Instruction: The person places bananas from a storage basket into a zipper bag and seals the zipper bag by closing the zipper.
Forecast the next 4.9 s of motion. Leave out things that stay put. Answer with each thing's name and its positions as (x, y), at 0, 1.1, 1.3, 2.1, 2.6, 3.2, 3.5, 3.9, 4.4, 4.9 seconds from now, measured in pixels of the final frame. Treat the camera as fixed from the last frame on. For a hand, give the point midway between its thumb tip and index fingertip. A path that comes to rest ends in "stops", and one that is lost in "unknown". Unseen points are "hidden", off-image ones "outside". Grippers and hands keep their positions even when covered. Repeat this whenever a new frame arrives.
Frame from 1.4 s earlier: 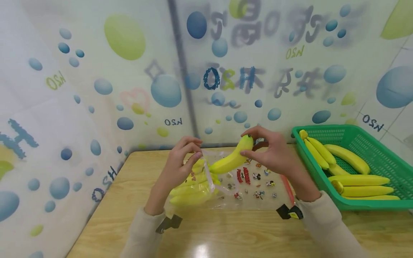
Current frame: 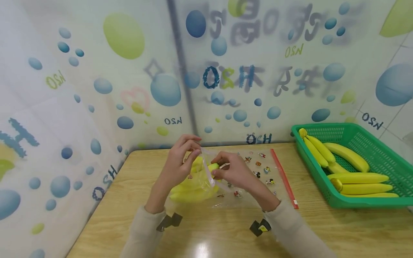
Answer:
clear pink-zipper bag of bananas: (192, 183) (191, 183) (190, 184) (205, 187) (225, 175) (237, 178) (241, 183) (243, 184) (241, 185) (239, 183)
left hand: (197, 153) (194, 150) (188, 147) (183, 145) (212, 157) (232, 150) (246, 152) (251, 152) (248, 152) (242, 151)
right hand: (208, 169) (208, 185) (200, 188) (216, 149) (236, 140) (252, 143) (255, 147) (253, 154) (254, 152) (257, 152)

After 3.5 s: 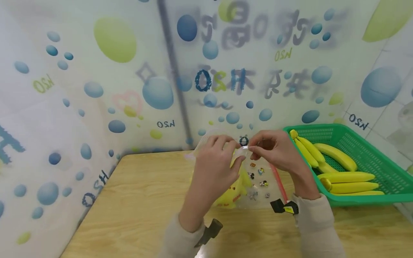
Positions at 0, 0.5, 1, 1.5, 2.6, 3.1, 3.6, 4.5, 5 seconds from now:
left hand: (237, 154) (242, 154) (239, 153) (233, 153) (229, 149) (222, 147) (231, 149) (221, 148) (224, 148)

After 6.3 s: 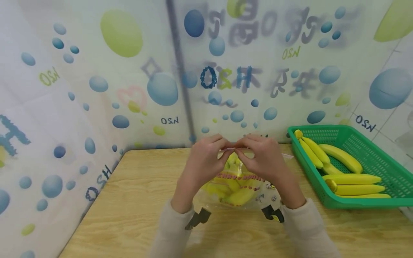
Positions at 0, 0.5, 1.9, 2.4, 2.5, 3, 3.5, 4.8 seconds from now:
right hand: (231, 149) (230, 151) (229, 150) (228, 151) (227, 151) (228, 149) (244, 154) (265, 173)

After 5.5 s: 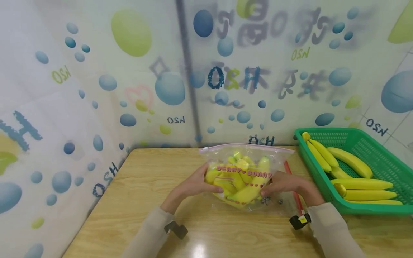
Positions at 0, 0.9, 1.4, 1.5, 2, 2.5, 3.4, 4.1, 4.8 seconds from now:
clear pink-zipper bag of bananas: (241, 176) (203, 163) (178, 160) (172, 161) (161, 162) stops
clear red-zipper bag with cartoon prints: (271, 195) (271, 195) (271, 195) (271, 195) (271, 195) (271, 195) (271, 195) (271, 195) (259, 182)
left hand: (219, 178) (182, 155) (152, 152) (148, 153) (136, 157) (134, 161) (168, 145) (256, 167) (288, 185)
right hand: (253, 189) (221, 164) (192, 163) (189, 164) (174, 168) (170, 170) (212, 147) (283, 143) (294, 149)

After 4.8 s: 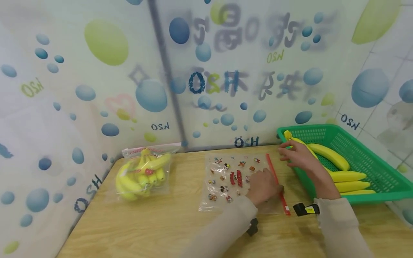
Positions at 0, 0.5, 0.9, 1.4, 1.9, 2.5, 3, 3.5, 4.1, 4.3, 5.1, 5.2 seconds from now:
clear red-zipper bag with cartoon prints: (243, 183) (225, 181) (219, 174) (226, 175) (228, 176) (224, 175) (226, 178) (220, 185) (215, 189) (217, 190) (214, 185) (212, 185)
left hand: (273, 183) (252, 181) (241, 172) (243, 171) (219, 165) (208, 150) (215, 168) (206, 165) (205, 164) (211, 167) (210, 157) (208, 155)
right hand: (275, 148) (269, 151) (256, 158) (240, 170) (241, 167) (242, 165) (240, 169) (237, 176) (233, 179) (234, 177) (276, 160) (288, 163)

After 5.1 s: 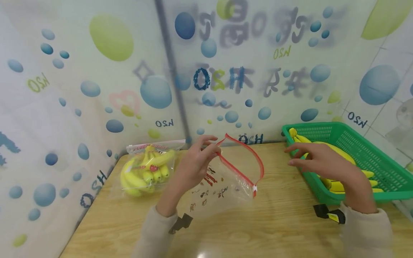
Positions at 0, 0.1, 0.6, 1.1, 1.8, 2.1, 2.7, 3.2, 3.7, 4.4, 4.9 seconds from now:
bunch of three yellow bananas: (348, 184) (348, 184) (348, 184) (343, 183) (328, 167) (326, 158) (322, 144) (287, 147) (254, 152) (229, 155) (224, 159)
right hand: (282, 158) (294, 161) (316, 179) (319, 171) (325, 148) (334, 138) (347, 124) (308, 130) (271, 140) (243, 143) (235, 148)

